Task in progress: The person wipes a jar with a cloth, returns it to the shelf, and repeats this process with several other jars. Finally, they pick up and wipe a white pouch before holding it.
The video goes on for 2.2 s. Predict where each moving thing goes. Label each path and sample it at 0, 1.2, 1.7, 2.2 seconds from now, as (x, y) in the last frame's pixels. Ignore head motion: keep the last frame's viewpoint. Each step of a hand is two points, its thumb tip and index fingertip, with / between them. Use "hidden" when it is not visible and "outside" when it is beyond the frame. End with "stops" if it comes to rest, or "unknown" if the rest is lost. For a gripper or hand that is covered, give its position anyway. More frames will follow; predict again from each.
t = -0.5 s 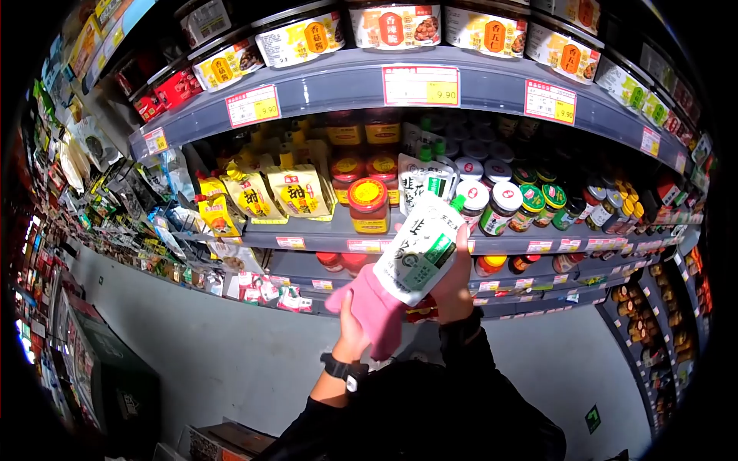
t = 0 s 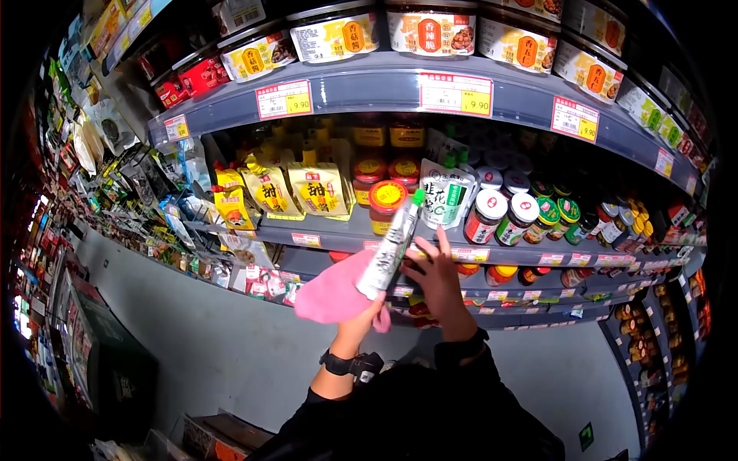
white spout pouch with green cap: (390, 250) (432, 259) (417, 299) (439, 271)
pink cloth: (337, 293) (401, 295) (397, 259) (388, 301)
left hand: (382, 291)/(372, 267) (414, 324)/(423, 310) (422, 288)/(425, 270) (404, 310)/(404, 299)
right hand: (439, 254)/(434, 233) (467, 253)/(417, 249) (435, 268)/(406, 259) (473, 253)/(435, 245)

